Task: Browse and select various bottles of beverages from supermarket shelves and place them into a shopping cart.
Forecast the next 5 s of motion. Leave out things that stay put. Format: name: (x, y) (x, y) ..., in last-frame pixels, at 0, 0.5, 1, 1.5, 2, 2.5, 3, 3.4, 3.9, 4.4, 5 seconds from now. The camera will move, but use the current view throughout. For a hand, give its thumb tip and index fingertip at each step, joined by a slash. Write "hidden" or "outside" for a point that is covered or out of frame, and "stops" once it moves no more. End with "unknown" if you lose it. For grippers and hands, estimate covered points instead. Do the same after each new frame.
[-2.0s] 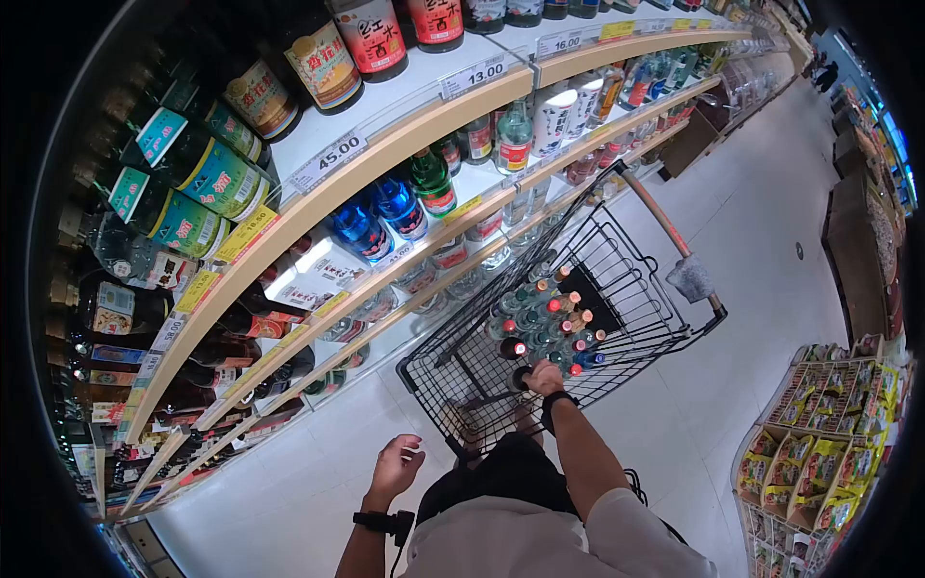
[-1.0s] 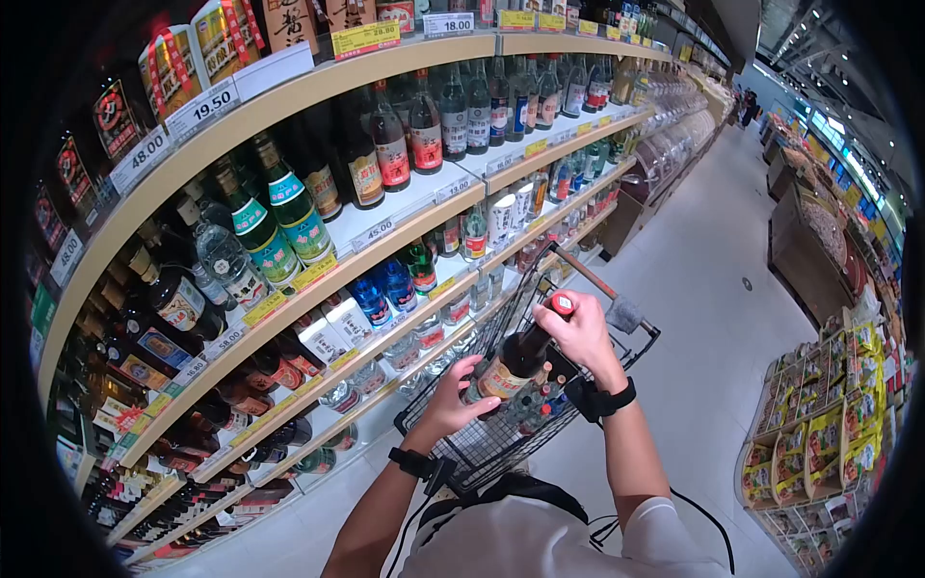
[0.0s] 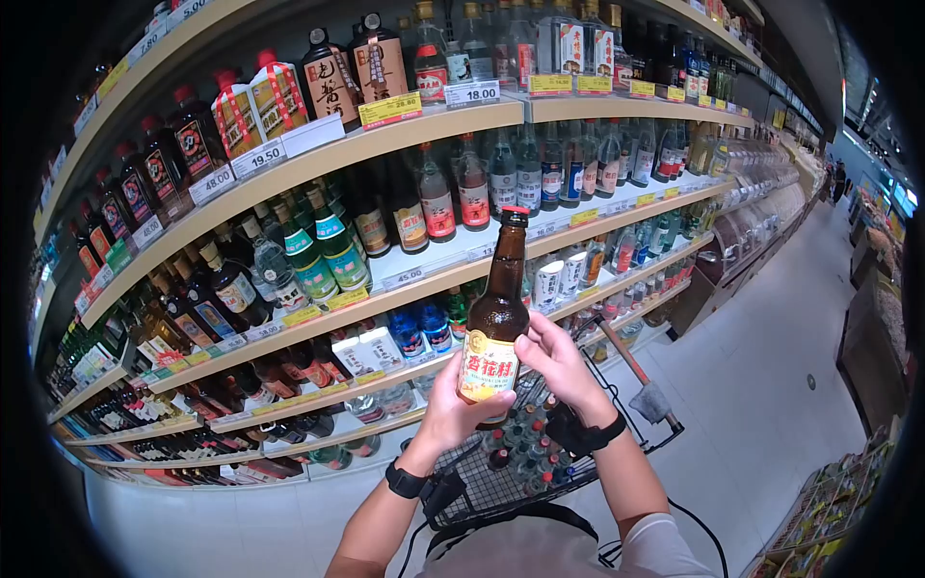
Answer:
brown glass bottle with red cap and yellow label: (497, 321) (511, 319) (513, 317) (530, 315) (523, 333) (521, 336) (533, 340) (545, 345) (544, 350) (536, 357) (517, 366)
left hand: (511, 394)/(493, 354) (531, 398)/(508, 349) (546, 406)/(510, 349) (566, 404)/(511, 340) (500, 376)/(502, 349) (493, 376)/(505, 353) unknown
right hand: (513, 338)/(502, 312) (541, 313)/(510, 307) (557, 309)/(513, 306) (553, 356)/(525, 325) (546, 352)/(518, 339) (548, 346)/(519, 347) (564, 345)/(532, 352) (575, 347)/(544, 354) (574, 353)/(542, 365) (563, 362)/(536, 365) (541, 366)/(514, 361)

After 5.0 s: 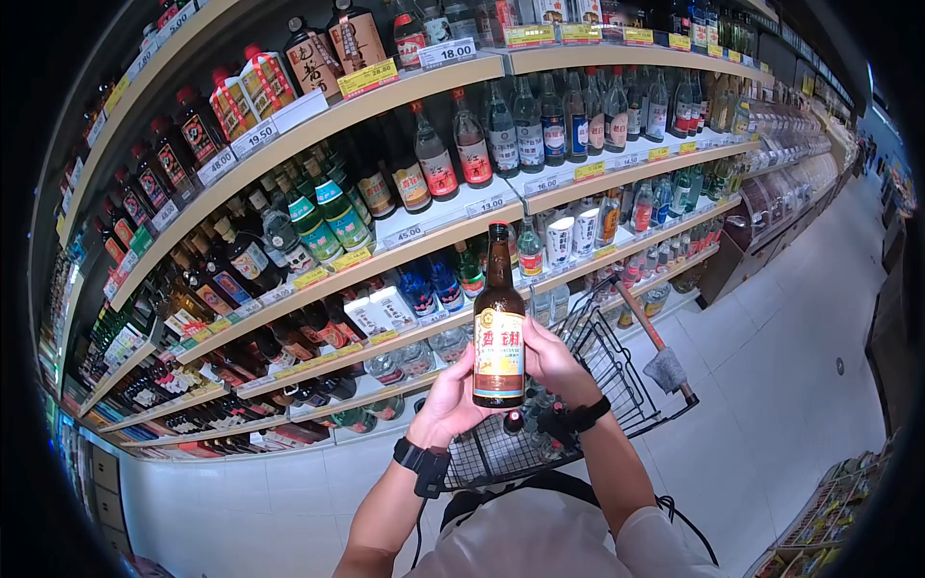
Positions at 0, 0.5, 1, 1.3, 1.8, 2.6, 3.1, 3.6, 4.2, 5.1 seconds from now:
brown glass bottle with red cap and yellow label: (499, 318) (502, 328) (510, 341) (507, 342) (500, 346) (498, 330) (489, 325) (482, 333) (486, 333) (488, 342)
left hand: (470, 345)/(502, 344) (473, 351)/(499, 346) (483, 363)/(500, 349) (477, 363)/(511, 364) (473, 370)/(503, 363) (465, 367)/(496, 359) (455, 366)/(492, 356) (450, 369)/(490, 364) (439, 368)/(484, 361) (453, 368)/(499, 363)
right hand: (523, 318)/(498, 313) (527, 317)/(490, 322) (534, 332)/(498, 336) (529, 332)/(496, 338) (523, 335)/(492, 340) (521, 325)/(494, 322) (509, 323)/(490, 313) (498, 339)/(492, 312) (470, 347)/(479, 309) (477, 356)/(474, 317)

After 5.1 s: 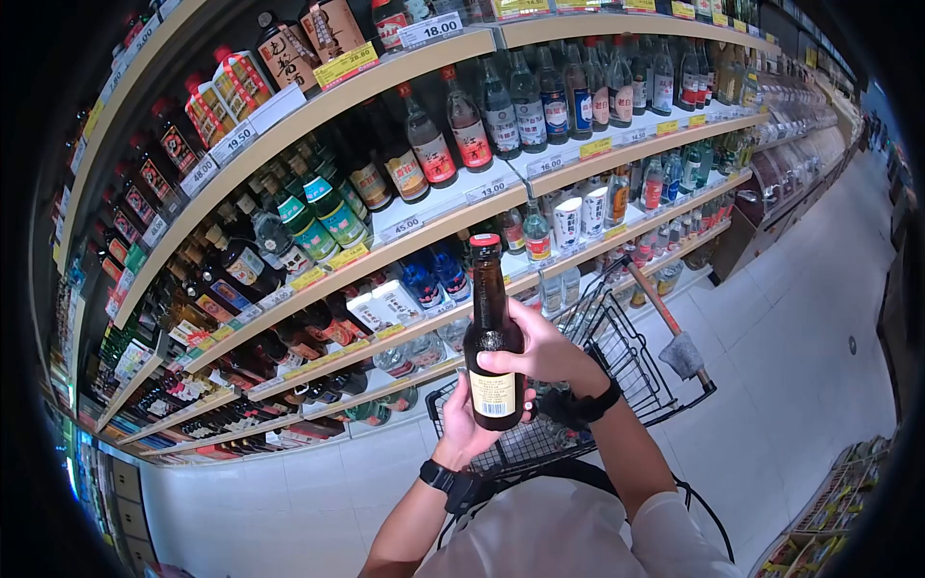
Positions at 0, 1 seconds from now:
brown glass bottle with red cap and yellow label: (493, 344) (522, 320)
left hand: (458, 371)/(507, 363) (478, 356)/(519, 349)
right hand: (480, 364)/(476, 319) (544, 289)/(513, 272)

